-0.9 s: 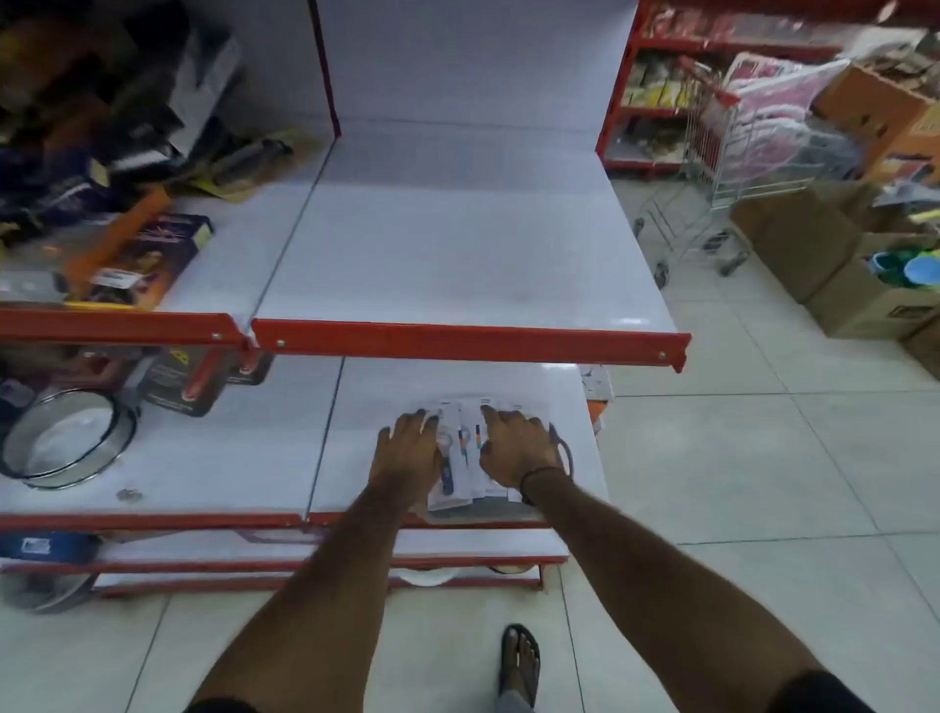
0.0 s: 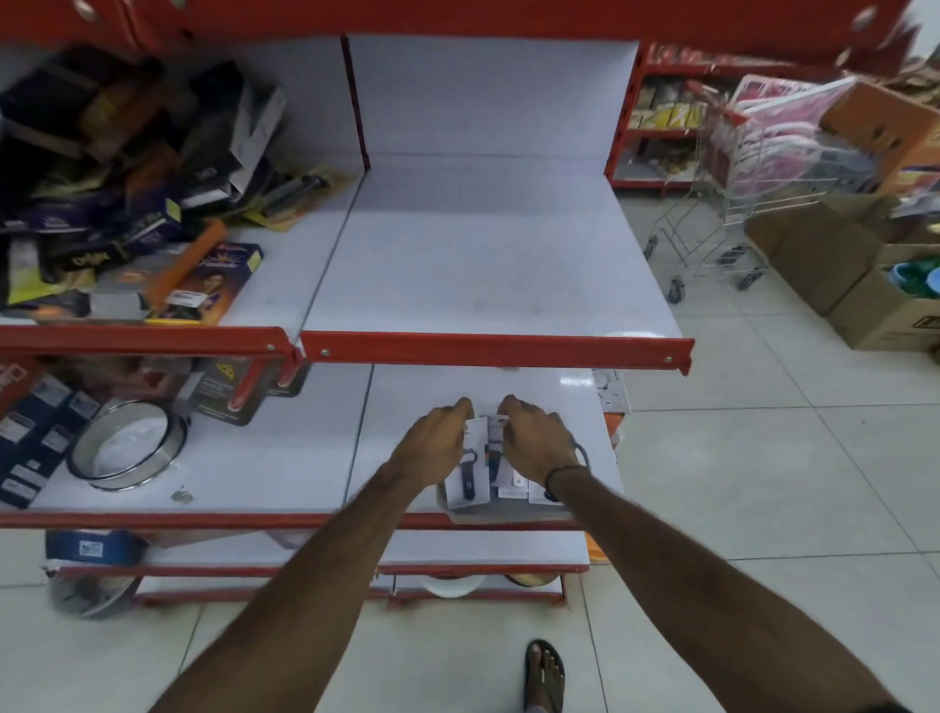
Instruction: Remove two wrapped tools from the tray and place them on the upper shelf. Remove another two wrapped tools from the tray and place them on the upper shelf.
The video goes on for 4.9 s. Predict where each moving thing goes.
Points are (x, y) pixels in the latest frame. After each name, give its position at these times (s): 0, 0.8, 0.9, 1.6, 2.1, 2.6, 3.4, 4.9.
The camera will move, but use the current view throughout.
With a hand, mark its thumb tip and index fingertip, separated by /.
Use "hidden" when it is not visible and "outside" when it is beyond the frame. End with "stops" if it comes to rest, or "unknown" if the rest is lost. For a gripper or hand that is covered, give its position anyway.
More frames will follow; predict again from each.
packaged dark-handled bottle opener: (467, 466) (410, 261) (415, 256) (421, 293) (425, 297) stops
packaged dark-handled bottle opener: (496, 457) (502, 271) (491, 261) (478, 293) (479, 295) (479, 305) stops
packaged white-handled bottle opener: hidden (516, 455) (516, 455) (516, 455) (516, 455) (516, 455) (516, 455) (542, 262)
packaged white-handled bottle opener: hidden (549, 459) (549, 459) (549, 459) (549, 459) (549, 459) (549, 459) (619, 259)
left hand: (457, 430)/(467, 416) (390, 187)/(410, 185) (398, 190)/(414, 190) (411, 232)/(424, 230) (423, 266)/(428, 239) (439, 333)/(443, 325) (516, 438)/(517, 397) (536, 203)/(545, 207)
right hand: (507, 427)/(503, 410) (512, 181)/(504, 191) (504, 187)/(496, 192) (484, 234)/(479, 236) (489, 254)/(481, 234) (506, 324)/(505, 319) (545, 434)/(545, 399) (639, 179)/(619, 185)

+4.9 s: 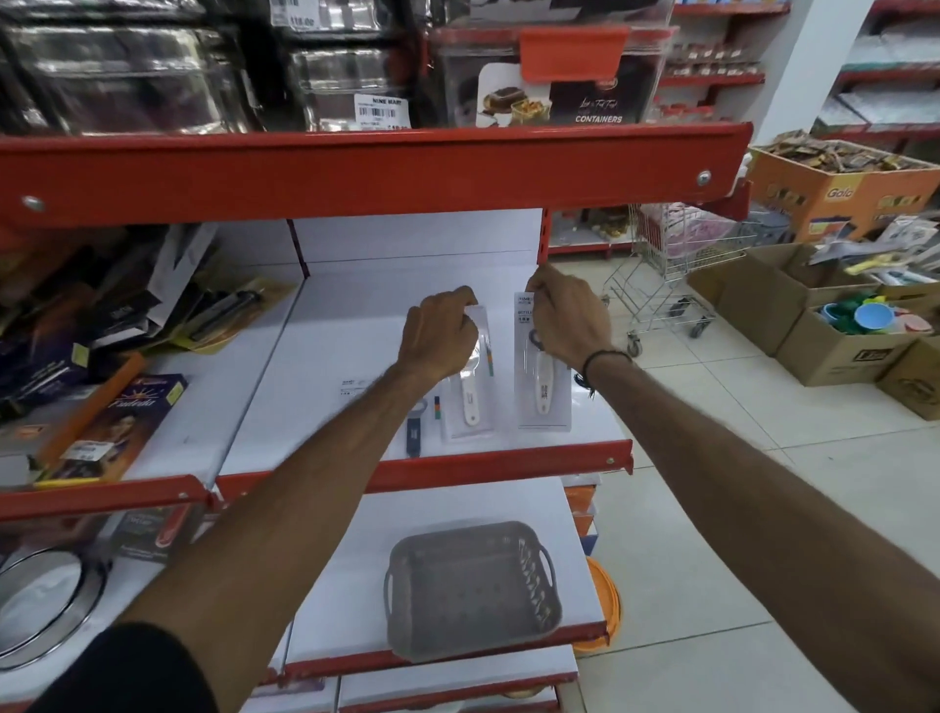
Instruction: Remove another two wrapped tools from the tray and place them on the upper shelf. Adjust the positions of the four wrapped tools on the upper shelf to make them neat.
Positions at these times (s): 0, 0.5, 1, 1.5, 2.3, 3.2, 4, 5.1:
packaged dark-handled bottle opener: (352, 403) (352, 403) (351, 422) (352, 423) (353, 426) (350, 403) stops
packaged white-handled bottle opener: (468, 376) (475, 419) (475, 419) (475, 419) (469, 413) (461, 414) stops
packaged white-handled bottle opener: (543, 366) (532, 413) (532, 413) (532, 413) (532, 413) (529, 406) (513, 408) (514, 408)
left hand: (457, 318)/(468, 319) (429, 356)/(437, 340) (348, 450)/(357, 399) (351, 451)/(361, 398) (385, 449)/(393, 400) (439, 444)/(437, 394) stops
right hand: (551, 291)/(534, 296) (497, 349)/(498, 332) (414, 444)/(410, 391) (408, 445)/(404, 395) (465, 437)/(456, 386) (534, 431)/(520, 376) (506, 428)/(499, 379) (513, 439)/(506, 376)

